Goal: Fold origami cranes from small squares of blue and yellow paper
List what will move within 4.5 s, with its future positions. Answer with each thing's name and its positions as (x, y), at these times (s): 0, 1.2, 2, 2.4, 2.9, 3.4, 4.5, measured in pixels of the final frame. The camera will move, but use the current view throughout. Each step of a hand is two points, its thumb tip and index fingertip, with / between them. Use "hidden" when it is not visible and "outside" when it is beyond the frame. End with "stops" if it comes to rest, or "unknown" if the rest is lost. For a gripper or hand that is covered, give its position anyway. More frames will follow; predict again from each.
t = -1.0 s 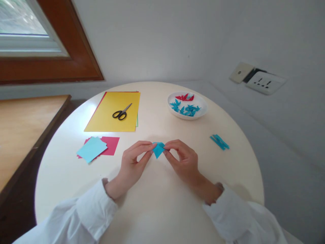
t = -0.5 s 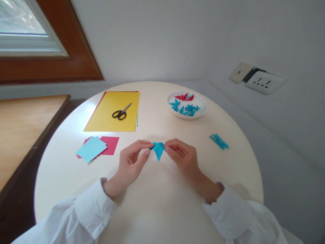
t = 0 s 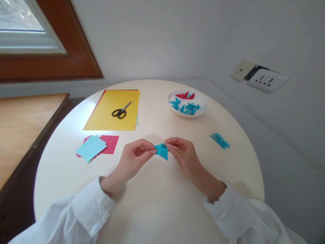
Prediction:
small blue folded origami paper: (162, 150) (160, 148) (157, 146) stops
left hand: (159, 151)/(154, 151) (157, 150)/(151, 149) (155, 147)/(148, 145) (158, 148)/(157, 144) (154, 150)/(155, 146) (150, 149)/(153, 147) (149, 147)/(153, 149)
right hand: (165, 145)/(165, 145) (166, 147)/(168, 147) (160, 149)/(160, 146) (160, 149)/(159, 149) (162, 147)/(159, 149) (162, 148)/(159, 150) (159, 148)/(157, 150)

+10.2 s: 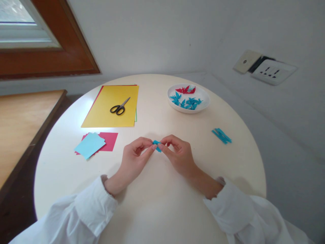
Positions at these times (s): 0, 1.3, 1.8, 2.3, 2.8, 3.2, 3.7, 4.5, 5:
left hand: (158, 147)/(154, 148) (155, 146)/(156, 145) (155, 146)/(157, 147) (157, 147)/(157, 147) (155, 144)/(156, 145) (156, 143)/(155, 144) (153, 140)/(151, 141) stops
right hand: (158, 145)/(160, 147) (158, 146)/(159, 144) (158, 146)/(159, 147) (158, 145)/(159, 146) (156, 145)/(158, 143) (154, 146)/(154, 147) (159, 142)/(155, 148) (156, 145)/(155, 152) (157, 146)/(158, 153)

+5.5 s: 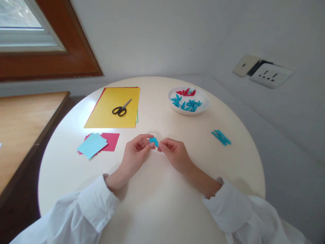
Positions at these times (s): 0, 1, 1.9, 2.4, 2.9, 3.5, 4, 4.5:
left hand: (157, 142)/(154, 139) (155, 141)/(156, 142) (157, 146)/(156, 145) (156, 146)/(156, 146) (157, 144)/(152, 144) (160, 145)/(155, 144) (156, 143)/(155, 144) (158, 145)/(156, 146)
right hand: (159, 144)/(158, 151) (155, 148)/(157, 144) (159, 145)/(157, 143) (158, 144)/(158, 144) (158, 144)/(157, 142) (158, 145)/(157, 145) (154, 149)/(155, 146) (155, 149)/(157, 152)

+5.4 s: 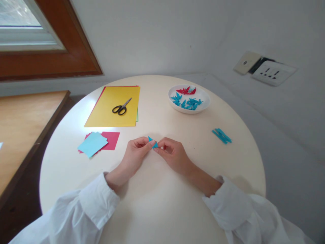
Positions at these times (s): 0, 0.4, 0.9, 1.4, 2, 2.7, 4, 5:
left hand: (156, 142)/(153, 149) (154, 138)/(155, 137) (155, 140)/(154, 143) (153, 138)/(150, 141) (155, 140)/(152, 135) (156, 143)/(155, 146) (158, 142)/(149, 144) (155, 141)/(153, 145)
right hand: (154, 148)/(157, 152) (157, 145)/(155, 146) (162, 144)/(156, 146) (159, 145)/(155, 139) (157, 147)/(154, 141) (157, 144)/(158, 144) (158, 143)/(162, 141) (153, 147)/(155, 144)

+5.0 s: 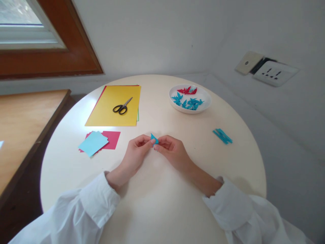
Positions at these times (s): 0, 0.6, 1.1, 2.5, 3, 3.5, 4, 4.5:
left hand: (156, 140)/(154, 144) (156, 141)/(154, 145) (154, 140)/(153, 146) (153, 137)/(149, 140) (156, 141)/(151, 138) (156, 141)/(155, 140) stops
right hand: (153, 147)/(156, 144) (153, 149)/(160, 154) (153, 149)/(156, 156) (162, 140)/(163, 147) (160, 142)/(160, 142) (158, 144)/(160, 141) stops

